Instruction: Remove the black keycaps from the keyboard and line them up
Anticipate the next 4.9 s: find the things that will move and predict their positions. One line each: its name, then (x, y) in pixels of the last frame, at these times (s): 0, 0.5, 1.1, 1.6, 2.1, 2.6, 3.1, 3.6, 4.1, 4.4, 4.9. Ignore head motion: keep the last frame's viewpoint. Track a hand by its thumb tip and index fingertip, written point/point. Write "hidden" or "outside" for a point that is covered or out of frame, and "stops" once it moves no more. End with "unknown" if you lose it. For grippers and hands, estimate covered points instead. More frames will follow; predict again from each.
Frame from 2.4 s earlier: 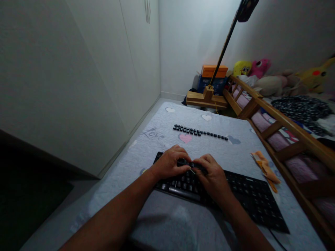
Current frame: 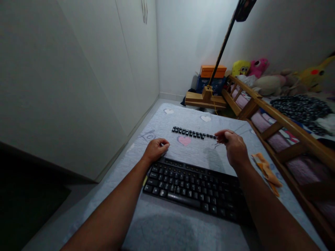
wire keycap puller: (228, 138) (226, 178) (215, 183) (216, 182) (219, 185) (216, 183) (215, 181) (215, 179) (214, 174) (215, 170) (215, 177)
left hand: (169, 145)/(169, 146) (169, 146)/(169, 147) (169, 146)/(169, 147) (169, 146)/(169, 147) (169, 146)/(169, 147) (169, 146)/(169, 147) (169, 146)/(169, 147) (169, 147)/(169, 148) (169, 147)/(170, 148) (169, 147)/(169, 147) (190, 175)/(193, 166)
right hand: (225, 134)/(216, 136) (215, 174)/(213, 175) (207, 180)/(204, 181) (209, 178)/(206, 182) (211, 180)/(208, 184) (209, 178)/(208, 183) (207, 179)/(207, 180) (205, 179)/(204, 178) (205, 176)/(205, 175) (205, 174)/(205, 174) (204, 177)/(202, 176)

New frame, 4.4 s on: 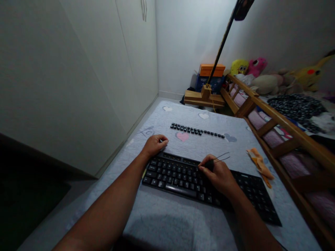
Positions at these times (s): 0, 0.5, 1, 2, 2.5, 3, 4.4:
wire keycap puller: (210, 163) (210, 168) (210, 170) (208, 168) (215, 133) (209, 131) (209, 131)
black keycap: (197, 167) (194, 168) (194, 168) (194, 166) (208, 136) (203, 135) (203, 134)
left hand: (168, 142)/(168, 143) (187, 167)/(190, 159) (191, 170)/(192, 167) (191, 169)/(194, 164) (167, 141)/(168, 142) stops
right hand: (201, 167)/(201, 167) (200, 169)/(199, 168) (199, 170)/(197, 169) (199, 168)/(195, 165) (209, 138)/(208, 136) (206, 136)/(204, 133) (206, 134)/(204, 133)

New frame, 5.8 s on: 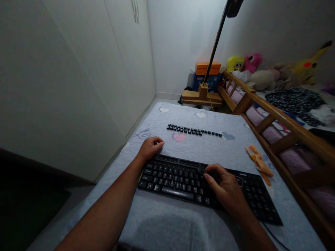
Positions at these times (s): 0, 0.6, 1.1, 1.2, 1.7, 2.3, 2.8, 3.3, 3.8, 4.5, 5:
wire keycap puller: (217, 176) (214, 179) (215, 179) (215, 179) (214, 177) (212, 175) (212, 174) (212, 170) (212, 169) (213, 165) (209, 161)
black keycap: hidden hidden hidden hidden hidden hidden hidden hidden hidden (201, 169) (196, 163)
right hand: (206, 174)/(205, 173) (206, 176)/(204, 177) (208, 176)/(207, 177) (208, 176)/(206, 178) (207, 174)/(206, 177) (205, 174)/(204, 175) (204, 174)/(203, 174) (204, 172)/(203, 171) (205, 171)/(204, 171) (204, 169)/(204, 168) (199, 164)/(199, 163)

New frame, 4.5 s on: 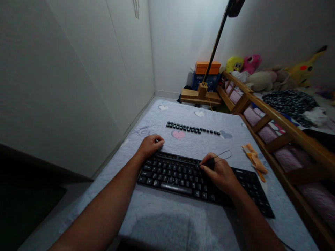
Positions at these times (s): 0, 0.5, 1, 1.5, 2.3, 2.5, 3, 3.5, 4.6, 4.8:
wire keycap puller: (211, 162) (208, 158) (204, 162) (208, 165) (212, 146) (213, 137) (207, 131) stops
black keycap: (199, 166) (195, 160) (188, 161) (187, 161) (200, 144) (205, 136) (202, 132) stops
left hand: (163, 142)/(163, 143) (166, 140)/(166, 139) (185, 165)/(187, 159) (186, 164)/(187, 161) (174, 148)/(175, 144) (164, 139)/(164, 139) (163, 139)/(163, 141) stops
right hand: (202, 166)/(202, 165) (198, 160)/(198, 159) (193, 163)/(192, 163) (202, 165)/(200, 169) (203, 147)/(201, 145) (207, 138)/(205, 136) (205, 134)/(203, 131) stops

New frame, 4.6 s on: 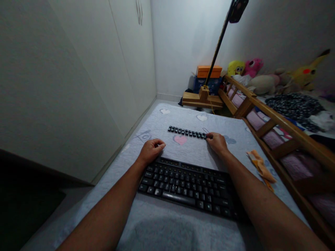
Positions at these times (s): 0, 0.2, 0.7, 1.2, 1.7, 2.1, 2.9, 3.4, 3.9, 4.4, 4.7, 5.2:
wire keycap puller: (210, 135) (211, 135) (210, 136) (220, 134) (237, 172) (225, 182) (223, 184) (223, 185) (222, 183) (221, 182) stops
left hand: (165, 145)/(165, 147) (165, 145)/(165, 147) (166, 145)/(166, 147) (166, 145)/(166, 148) (166, 146)/(166, 148) (166, 146)/(166, 148) (166, 146)/(166, 148) (166, 146)/(166, 148) (166, 146)/(166, 148) (166, 147)/(165, 148) (170, 151)/(171, 149) (195, 166)/(197, 166)
right hand: (208, 139)/(205, 136) (209, 139)/(206, 136) (208, 139)/(206, 136) (214, 135)/(211, 136) (230, 164)/(223, 169) (214, 179)/(214, 179) (216, 182)/(214, 185) (215, 181)/(214, 184) (214, 180)/(215, 183) (213, 182)/(214, 182) (213, 181)/(211, 180) (213, 179)/(211, 181)

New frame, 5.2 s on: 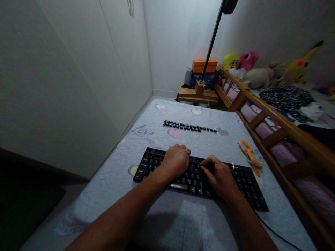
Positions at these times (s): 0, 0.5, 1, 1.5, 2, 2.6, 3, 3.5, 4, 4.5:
wire keycap puller: (211, 167) (212, 164) (212, 163) (214, 163) (215, 164) (220, 166) (212, 166) (216, 147) (210, 130) (208, 129)
black keycap: hidden hidden (200, 165) (200, 164) (199, 163) (199, 163) (200, 163) (204, 145) (205, 131) (203, 131)
left hand: (187, 156)/(190, 156) (189, 159)/(188, 159) (189, 159)/(188, 159) (192, 161)/(194, 156) (197, 166)/(198, 162) (198, 167)/(199, 162) (198, 166)/(199, 161) (197, 162)/(198, 155) (195, 163)/(196, 161) (195, 163)/(196, 161)
right hand: (203, 167)/(202, 169) (204, 165)/(203, 166) (203, 164)/(203, 165) (205, 163)/(204, 163) (204, 164)/(203, 164) (215, 161)/(210, 166) (203, 165)/(199, 161) (207, 149)/(204, 146) (206, 133)/(205, 131) (205, 132)/(204, 130)

